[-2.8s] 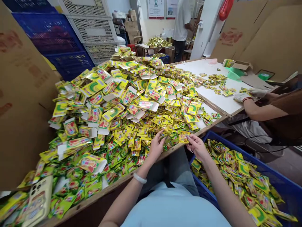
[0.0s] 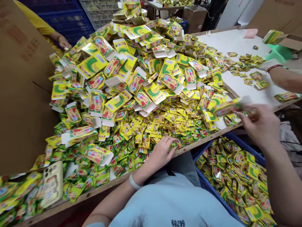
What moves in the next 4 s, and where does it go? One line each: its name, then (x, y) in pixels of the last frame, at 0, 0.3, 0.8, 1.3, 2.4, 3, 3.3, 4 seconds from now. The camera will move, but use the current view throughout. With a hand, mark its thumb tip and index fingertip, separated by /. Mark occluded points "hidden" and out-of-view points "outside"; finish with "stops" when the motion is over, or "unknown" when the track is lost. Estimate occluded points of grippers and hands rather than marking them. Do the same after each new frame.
small yellow printed carton: (230, 107) (283, 93) stops
small yellow printed carton: (155, 93) (155, 93) (155, 93) (155, 93) (179, 135) (177, 152) (184, 153) (261, 81)
bunch of yellow-green sachets: hidden hidden (194, 138) (179, 139) (205, 126) (185, 149) hidden hidden
left hand: (177, 149)/(179, 141) (173, 136)/(172, 128) (174, 136)/(176, 129) (175, 135)/(175, 139) (189, 146)/(184, 141) (183, 164)/(182, 137) (188, 167)/(187, 139) (174, 135)/(175, 133)
right hand: (230, 118)/(231, 112) (185, 139)/(192, 138) (191, 138)/(193, 137) (183, 140)/(184, 139) (202, 132)/(201, 126) (188, 149)/(187, 152) (191, 162)/(185, 161) (188, 133)/(187, 132)

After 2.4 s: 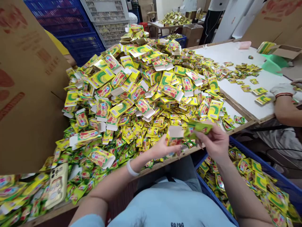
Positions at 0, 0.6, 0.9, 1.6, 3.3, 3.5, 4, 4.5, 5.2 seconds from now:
small yellow printed carton: (175, 137) (174, 154) (181, 155) (251, 88) hidden hidden hidden hidden hidden
small yellow printed carton: (144, 108) (144, 108) (144, 108) (144, 108) (161, 130) (169, 143) (171, 151) (194, 143) (268, 97)
bunch of yellow-green sachets: (198, 129) (181, 150) hidden hidden hidden hidden hidden hidden hidden
bunch of yellow-green sachets: hidden hidden hidden (183, 136) (193, 132) (182, 131) (178, 149) hidden hidden
left hand: (184, 147)/(181, 143) (180, 166)/(180, 141) (186, 169)/(185, 142) (174, 139)/(175, 137) (171, 136)/(167, 129) (179, 151)/(177, 141) (179, 163)/(177, 142) (187, 162)/(184, 137) (167, 143)/(169, 137)
right hand: (196, 134)/(195, 129) (185, 150)/(184, 153) (188, 164)/(182, 163) (187, 137)/(186, 136) (193, 132)/(192, 130) (182, 135)/(181, 130) (181, 152)/(176, 149) (207, 141)/(203, 143) (192, 137)/(195, 138)

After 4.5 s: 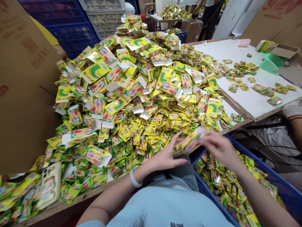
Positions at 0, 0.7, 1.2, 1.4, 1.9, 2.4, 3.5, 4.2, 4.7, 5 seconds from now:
small yellow printed carton: (193, 141) (265, 95) stops
small yellow printed carton: (149, 112) (149, 112) (149, 112) (149, 112) (149, 112) (147, 114) (167, 145) (167, 149) (170, 164) (175, 164)
bunch of yellow-green sachets: hidden (188, 137) (170, 143) (170, 148) (178, 142) (179, 132) (172, 138) (175, 144) hidden hidden
left hand: (185, 160)/(182, 135) (164, 141)/(167, 135) (169, 138)/(166, 117) (173, 156)/(168, 124) (164, 133)/(161, 117) (140, 117)/(142, 117) (175, 155)/(171, 146) (175, 158)/(172, 161) (179, 178)/(181, 162) (181, 179)/(182, 154)
right hand: (205, 139)/(201, 141) (190, 135)/(193, 135) (169, 144)/(172, 147) (173, 147)/(173, 142) (180, 145)/(175, 143) (184, 131)/(179, 130) (176, 138)/(173, 139) (173, 147)/(176, 146) (179, 161)/(176, 166) (178, 170)/(177, 175)

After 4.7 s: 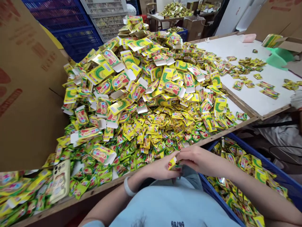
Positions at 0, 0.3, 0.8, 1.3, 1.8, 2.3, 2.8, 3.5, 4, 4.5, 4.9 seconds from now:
small yellow printed carton: (174, 163) (178, 163) (234, 94) stops
small yellow printed carton: hidden hidden hidden hidden hidden hidden hidden hidden hidden (89, 113) (83, 96)
bunch of yellow-green sachets: hidden hidden hidden hidden (183, 133) (174, 140) (193, 139) (180, 140) (168, 143) (175, 134) (174, 132)
left hand: (182, 176)/(184, 161) (184, 177)/(185, 152) (175, 140)/(174, 135) (174, 135)/(171, 131) (170, 136)/(168, 134) (168, 134)/(172, 135) (180, 144)/(177, 138) (175, 136)/(173, 135) (167, 143)/(168, 141) (119, 121)/(117, 113) (93, 96)/(86, 93)
right hand: (182, 159)/(179, 164) (182, 168)/(180, 174) (195, 135)/(194, 130) (189, 144)/(189, 139) (183, 135)/(189, 136) (177, 134)/(178, 135) (198, 137)/(200, 139) (184, 135)/(184, 136) (169, 146)/(164, 139) (173, 137)/(171, 137) (170, 136)/(170, 133)

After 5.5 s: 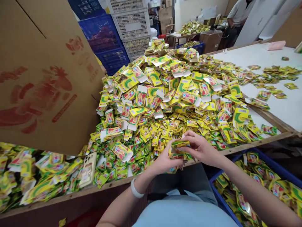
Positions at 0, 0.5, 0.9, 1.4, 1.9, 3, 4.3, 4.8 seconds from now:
small yellow printed carton: (176, 152) (178, 162) (187, 168) (257, 94) hidden hidden hidden hidden
small yellow printed carton: (138, 112) (138, 112) (138, 112) (138, 112) (138, 112) (138, 112) (167, 141) (176, 154)
bunch of yellow-green sachets: hidden hidden hidden hidden (166, 136) (178, 145) (172, 126) (181, 150)
left hand: (186, 162)/(182, 143) (184, 174)/(177, 145) (196, 186)/(187, 150) (170, 158)/(172, 148) (162, 137)/(164, 134) (169, 143)/(171, 135) (176, 148)/(175, 142) (180, 162)/(180, 142)
right hand: (180, 147)/(177, 145) (182, 160)/(183, 167) (193, 169)/(192, 175) (180, 147)/(179, 140) (181, 147)/(181, 139) (177, 148)/(175, 145) (171, 132)/(170, 131) (183, 149)/(183, 152)

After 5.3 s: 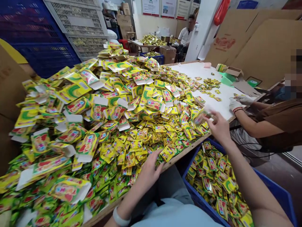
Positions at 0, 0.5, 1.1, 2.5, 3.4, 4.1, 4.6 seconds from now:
small yellow printed carton: (202, 116) (200, 102) hidden hidden hidden hidden hidden
bunch of yellow-green sachets: hidden hidden (166, 153) (147, 148) (149, 150) (148, 155) (167, 156)
left hand: (164, 164)/(163, 151) (158, 152)/(156, 146) (153, 149)/(156, 147) (144, 148)/(147, 144) (145, 152)/(149, 146) (143, 154)/(148, 150) (96, 160)/(74, 155)
right hand: (202, 120)/(204, 119) (173, 139)/(178, 141) (170, 149)/(173, 152) (154, 146)/(155, 149) (151, 150)/(147, 146) (146, 159)/(145, 153) (164, 160)/(165, 156)

